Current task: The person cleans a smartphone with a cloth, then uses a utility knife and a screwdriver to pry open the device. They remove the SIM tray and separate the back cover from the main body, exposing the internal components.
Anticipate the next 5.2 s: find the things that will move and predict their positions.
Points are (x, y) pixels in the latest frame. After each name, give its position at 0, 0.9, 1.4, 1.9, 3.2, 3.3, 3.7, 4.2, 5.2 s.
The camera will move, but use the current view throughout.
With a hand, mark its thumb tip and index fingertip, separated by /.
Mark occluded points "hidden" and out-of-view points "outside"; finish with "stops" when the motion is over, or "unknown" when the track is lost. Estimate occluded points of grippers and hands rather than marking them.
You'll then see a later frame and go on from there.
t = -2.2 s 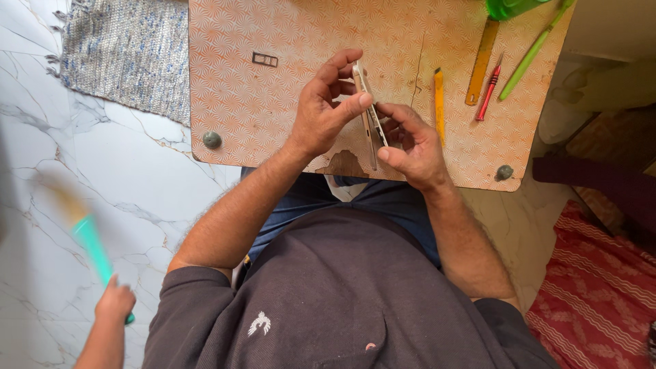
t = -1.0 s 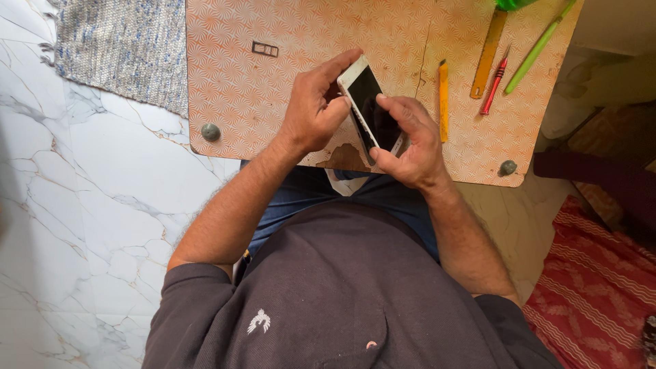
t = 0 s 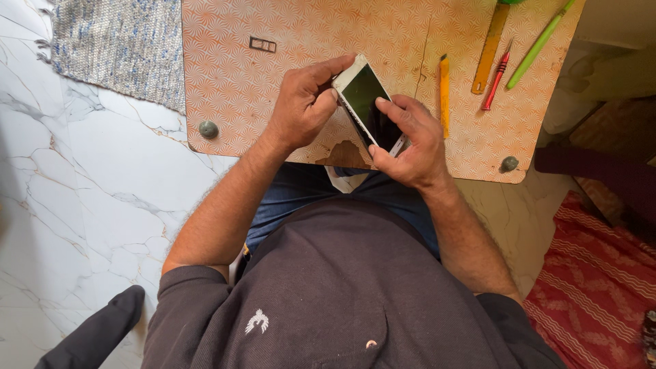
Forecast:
smartphone body with black battery: (370, 106) (373, 106) (375, 103) (370, 104) (377, 133) (383, 128) (419, 130) (416, 124) (446, 94)
gold phone back cover: (357, 127) (357, 130) (361, 127) (366, 125) (354, 134) (361, 129) (413, 100) (398, 97) (401, 101)
left hand: (329, 94)/(350, 56) (331, 97)/(356, 60) (332, 87)/(355, 54) (365, 107)/(352, 38) (353, 77)/(383, 104) (353, 75)/(379, 114) (388, 134)/(360, 83) (390, 139)/(379, 71) (385, 139)/(375, 83)
right hand: (375, 148)/(380, 101) (375, 151)/(385, 105) (381, 145)/(390, 100) (386, 141)/(391, 90) (366, 151)/(366, 96) (369, 147)/(376, 89) (409, 140)/(419, 78) (398, 139)/(399, 83) (397, 122)/(402, 83)

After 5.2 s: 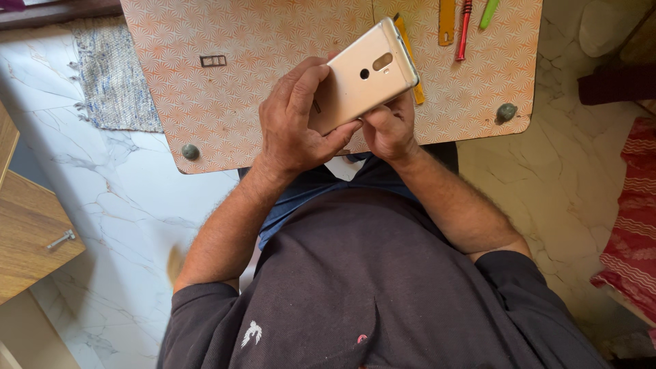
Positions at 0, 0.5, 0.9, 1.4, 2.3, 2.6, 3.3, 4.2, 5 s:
smartphone body with black battery: (407, 55) (399, 52) (400, 49) (400, 43) (399, 36) (401, 32) (399, 34) (394, 32) (372, 22)
gold phone back cover: (361, 77) (354, 76) (352, 73) (349, 68) (350, 69) (353, 69) (353, 72) (347, 66) (356, 73)
right hand: (362, 101)/(358, 58) (359, 103)/(353, 81) (357, 98)/(355, 79) (357, 94)/(366, 66) (353, 82)/(370, 56) (354, 80)/(372, 53) (360, 81)/(370, 51) (369, 66)/(360, 57) (370, 70)/(375, 43)

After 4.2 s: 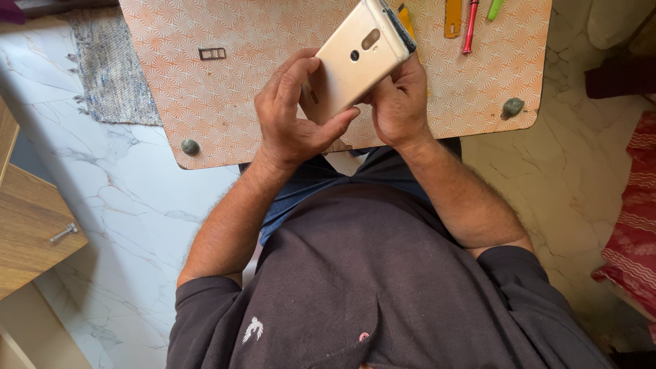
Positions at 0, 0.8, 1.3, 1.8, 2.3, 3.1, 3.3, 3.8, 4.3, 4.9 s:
smartphone body with black battery: (399, 26) (376, 15) (379, 15) (374, 54) (379, 51) (372, 58) (369, 60) (362, 76) (354, 85) (353, 97)
gold phone back cover: (351, 60) (359, 68) (360, 72) (270, 46) (250, 43) (149, 60) (127, 61) (258, 46) (231, 80) (231, 80)
left hand: (359, 108)/(317, 62) (360, 109)/(324, 67) (360, 108)/(325, 68) (278, 83)/(278, 36) (268, 63)/(271, 46) (151, 74)/(158, 63) (140, 71)/(141, 54) (263, 55)/(257, 48) (315, 96)/(321, 77) (332, 94)/(344, 87)
right hand: (373, 61)/(363, 51) (374, 65)/(379, 37) (382, 68)/(385, 39) (392, 59)/(397, 40) (396, 60)/(400, 31) (388, 65)/(386, 33) (387, 63)/(386, 29) (380, 79)/(374, 43) (372, 89)/(361, 56) (364, 99)/(353, 68)

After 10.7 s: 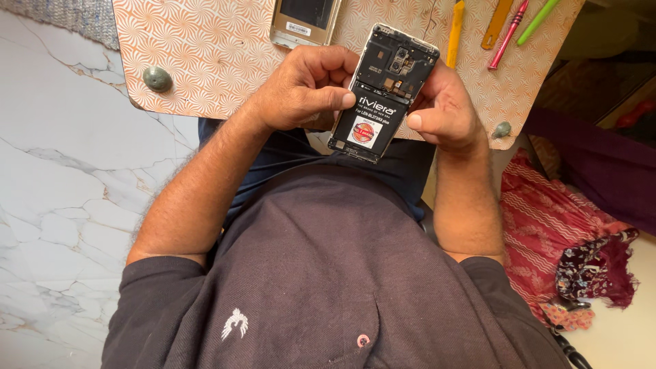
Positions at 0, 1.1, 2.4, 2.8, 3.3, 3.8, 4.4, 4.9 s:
smartphone body with black battery: (382, 93) (383, 89) (379, 81) (378, 82) (379, 75) (380, 76) (382, 74) (377, 76)
left hand: (352, 98)/(368, 77) (351, 93)/(367, 71) (352, 85)/(364, 65) (349, 85)/(364, 62) (348, 84)/(359, 58) (350, 87)/(362, 59) (376, 83)/(367, 56) (373, 80)/(365, 53)
right hand: (414, 118)/(393, 59) (410, 94)/(395, 45) (405, 96)/(403, 32) (408, 100)/(400, 36) (401, 79)/(395, 45) (404, 79)/(398, 50) (402, 83)/(398, 62) (395, 85)/(392, 66)

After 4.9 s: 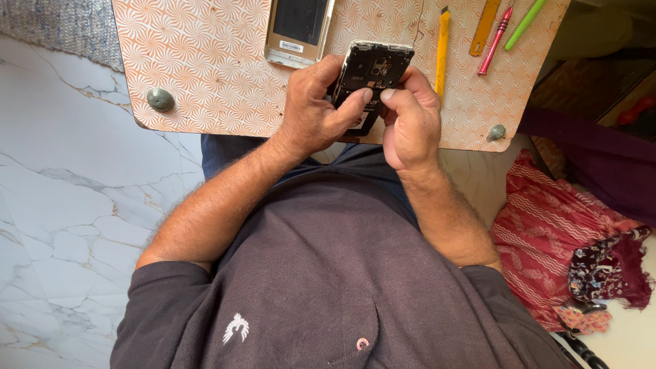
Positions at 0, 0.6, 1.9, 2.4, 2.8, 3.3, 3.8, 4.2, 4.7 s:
smartphone body with black battery: (370, 87) (370, 87) (370, 88) (370, 87) (370, 88) (372, 88) (362, 91) (358, 100) (360, 101)
left hand: (366, 91)/(358, 66) (365, 89)/(354, 65) (364, 89)/(354, 65) (365, 89)/(354, 65) (366, 90)/(355, 63) (368, 91)/(358, 60) (361, 88)/(350, 48) (357, 87)/(352, 40) (359, 92)/(353, 41)
right hand: (389, 95)/(384, 77) (393, 94)/(382, 73) (393, 98)/(383, 75) (388, 93)/(382, 74) (389, 94)/(383, 76) (390, 93)/(385, 78) (373, 116)/(378, 64) (365, 121)/(368, 73) (367, 122)/(372, 74)

